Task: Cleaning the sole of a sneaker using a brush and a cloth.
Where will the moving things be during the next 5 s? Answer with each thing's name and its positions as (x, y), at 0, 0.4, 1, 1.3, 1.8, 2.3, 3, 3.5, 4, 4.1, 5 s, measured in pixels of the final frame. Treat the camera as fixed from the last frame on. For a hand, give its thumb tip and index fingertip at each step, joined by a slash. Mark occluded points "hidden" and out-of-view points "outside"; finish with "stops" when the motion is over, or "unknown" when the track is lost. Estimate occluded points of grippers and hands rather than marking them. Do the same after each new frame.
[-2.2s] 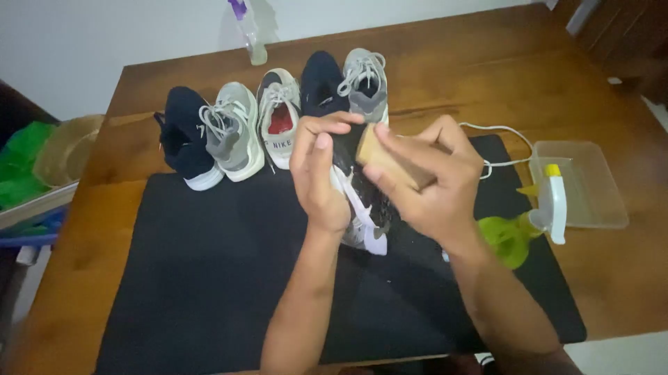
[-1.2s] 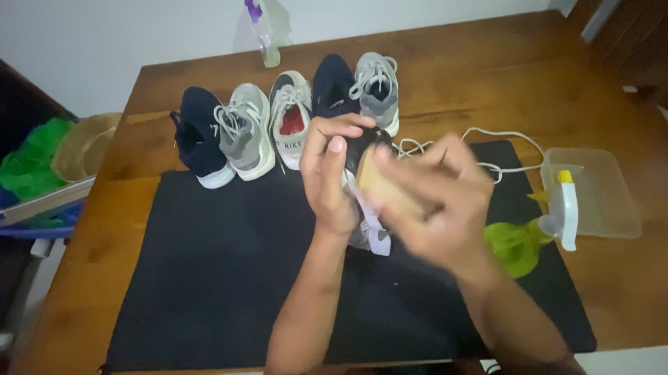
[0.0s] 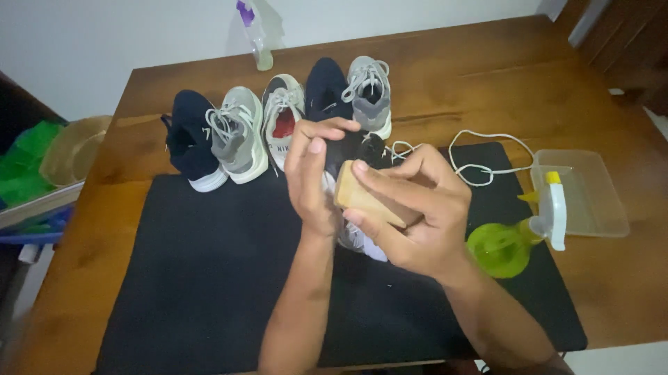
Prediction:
black sneaker with white trim: (357, 190) (363, 193) (370, 186) (368, 167) (364, 204) (361, 209) (362, 205) (360, 206) (359, 209) (362, 207) (365, 208)
wooden shoe brush: (376, 196) (388, 171) (383, 163) (375, 187) (346, 209) (359, 209) (350, 244) (357, 218) (361, 199) (351, 238) (359, 244)
left hand: (318, 144)/(342, 140) (322, 143)/(343, 139) (321, 146)/(337, 137) (318, 166)/(338, 149) (289, 210)/(300, 193) (305, 217)/(316, 201) (302, 220)/(311, 201) (304, 220)/(313, 201) (305, 216)/(314, 197) (303, 219)/(313, 198) (309, 224)/(319, 203)
right hand: (351, 210)/(363, 166) (362, 180)/(381, 139) (354, 175)/(369, 135) (351, 202)/(358, 164) (317, 228)/(331, 198) (328, 231)/(342, 191) (320, 268)/(326, 233) (342, 229)/(341, 199) (336, 217)/(345, 180) (330, 249)/(332, 216) (335, 264)/(337, 232)

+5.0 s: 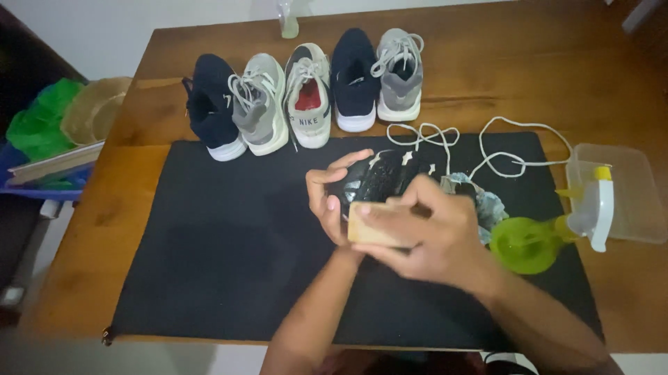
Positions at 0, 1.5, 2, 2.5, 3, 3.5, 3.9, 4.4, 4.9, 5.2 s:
black sneaker with white trim: (395, 187) (394, 192) (394, 189) (395, 188) (397, 187) (400, 187) (395, 193) (407, 198) (397, 193) (399, 195)
wooden shoe brush: (384, 225) (400, 188) (398, 188) (388, 204) (383, 221) (381, 226) (395, 188) (419, 159) (425, 151) (423, 158)
left hand: (334, 199)/(345, 178) (332, 195)/(345, 177) (328, 192)/(345, 177) (327, 197)/(344, 179) (326, 194)/(341, 177) (327, 190)/(341, 170) (333, 200)/(345, 179) (374, 202)/(339, 152) (346, 170)/(363, 135) (358, 195)/(361, 157)
right hand: (356, 244)/(364, 211) (376, 198)/(380, 173) (372, 198)/(378, 175) (366, 213)/(369, 199) (359, 229)/(362, 216) (355, 241)/(355, 226) (371, 205)/(373, 180) (393, 169)/(404, 140) (398, 159)/(414, 129) (397, 162)/(415, 133)

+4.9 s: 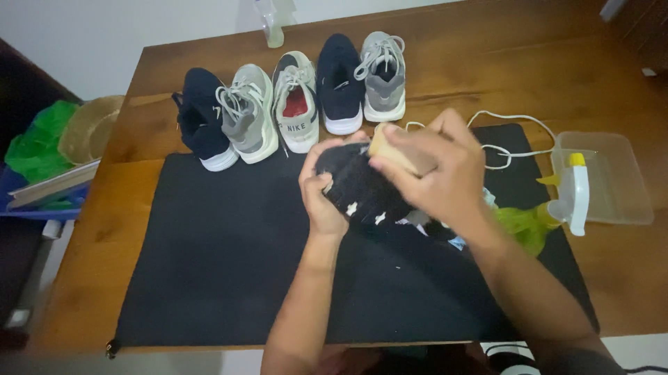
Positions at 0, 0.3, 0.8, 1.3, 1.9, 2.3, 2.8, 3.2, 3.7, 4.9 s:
wooden shoe brush: (403, 151) (400, 157) (378, 178) (380, 174) (398, 160) (390, 162) (395, 146) (377, 176) (383, 171) (390, 166)
left hand: (329, 174)/(344, 140) (341, 197)/(343, 161) (337, 171)/(337, 158) (331, 164)/(335, 157) (333, 169)/(342, 162) (332, 162)/(340, 155) (328, 163)/(337, 154) (334, 161)/(341, 154) stops
right hand: (379, 160)/(390, 131) (376, 163)/(390, 135) (358, 183)/(363, 164) (361, 174)/(364, 160) (376, 167)/(386, 141) (369, 168)/(380, 145) (372, 149)/(385, 126) (360, 182)/(366, 162) (365, 169)/(372, 153) (372, 162)/(380, 147)

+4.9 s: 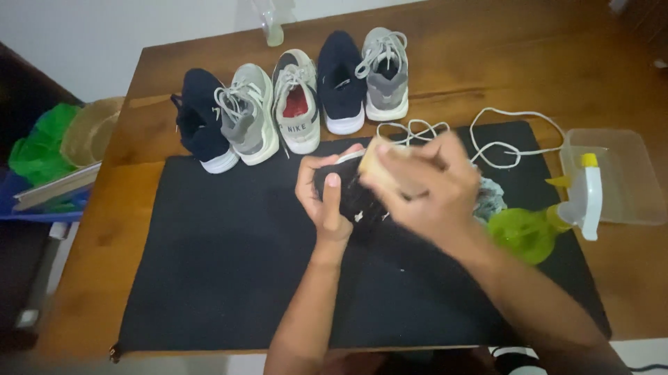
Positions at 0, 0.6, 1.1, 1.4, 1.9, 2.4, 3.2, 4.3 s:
wooden shoe brush: (392, 170) (404, 158) (391, 170) (394, 165) (371, 184) (417, 139) (387, 171) (382, 181)
right hand: (374, 165)/(382, 150) (378, 163)/(392, 137) (375, 167)/(379, 153) (379, 162)/(384, 146) (353, 185)/(353, 170) (391, 142)/(409, 115) (371, 170)/(376, 157) (360, 189)/(368, 162)

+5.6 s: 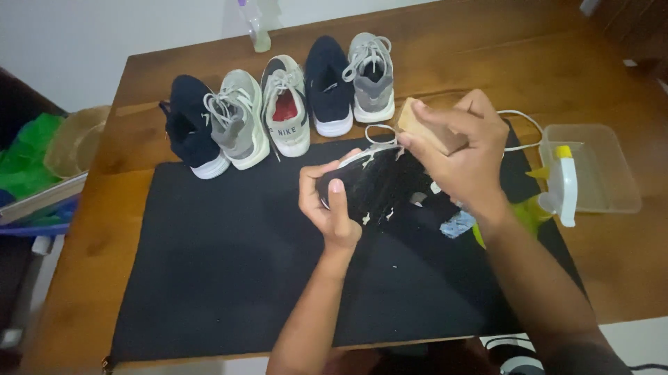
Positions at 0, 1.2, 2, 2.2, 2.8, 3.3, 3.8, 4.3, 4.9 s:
wooden shoe brush: (430, 129) (437, 131) (393, 154) (386, 165) (389, 169) (395, 160) (412, 149) (432, 144) (409, 161)
left hand: (336, 179)/(343, 169) (334, 174)/(344, 162) (334, 171)/(343, 159) (334, 172)/(341, 159) (346, 179)/(347, 165) (342, 182)/(347, 168) (347, 186)/(352, 172) stops
right hand: (404, 135)/(418, 105) (406, 141)/(421, 99) (364, 171)/(371, 136) (349, 180)/(358, 155) (352, 178)/(369, 162) (362, 170)/(374, 154) (377, 161)/(389, 139) (398, 153)/(411, 133) (375, 170)/(390, 152)

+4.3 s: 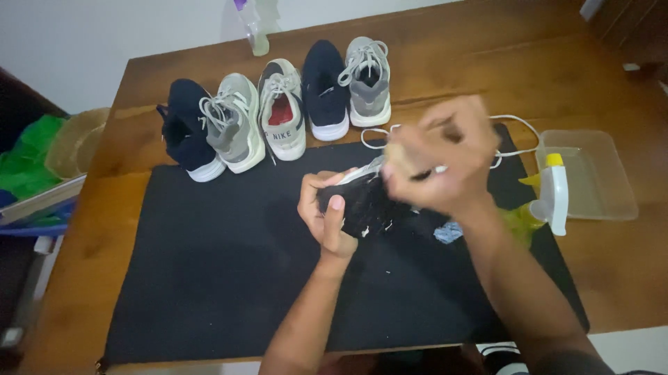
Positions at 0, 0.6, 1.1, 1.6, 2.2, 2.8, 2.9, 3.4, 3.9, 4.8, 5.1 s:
black sneaker with white trim: (382, 202) (379, 205) (380, 205) (378, 201) (383, 183) (387, 185) (385, 188) (380, 197) stops
wooden shoe brush: (420, 152) (397, 169) (402, 160) (377, 180) (410, 145) (411, 148) (397, 162) stops
left hand: (338, 197)/(340, 186) (337, 197)/(336, 185) (341, 200)/(338, 190) (331, 196)/(332, 189) (347, 158)/(363, 130) (350, 159)/(336, 120) (350, 165)/(337, 129) (344, 173)/(336, 152) (329, 162)/(336, 153) (336, 166)/(337, 167) (338, 167)/(341, 170)
right hand: (386, 160)/(399, 141) (362, 177)/(378, 160) (367, 166)/(384, 150) (344, 195)/(355, 179) (379, 155)/(390, 136) (382, 160)/(387, 138) (369, 174)/(375, 153) (367, 173)/(373, 151) (364, 180)/(370, 158) (370, 172)/(377, 150) (368, 174)/(374, 153)

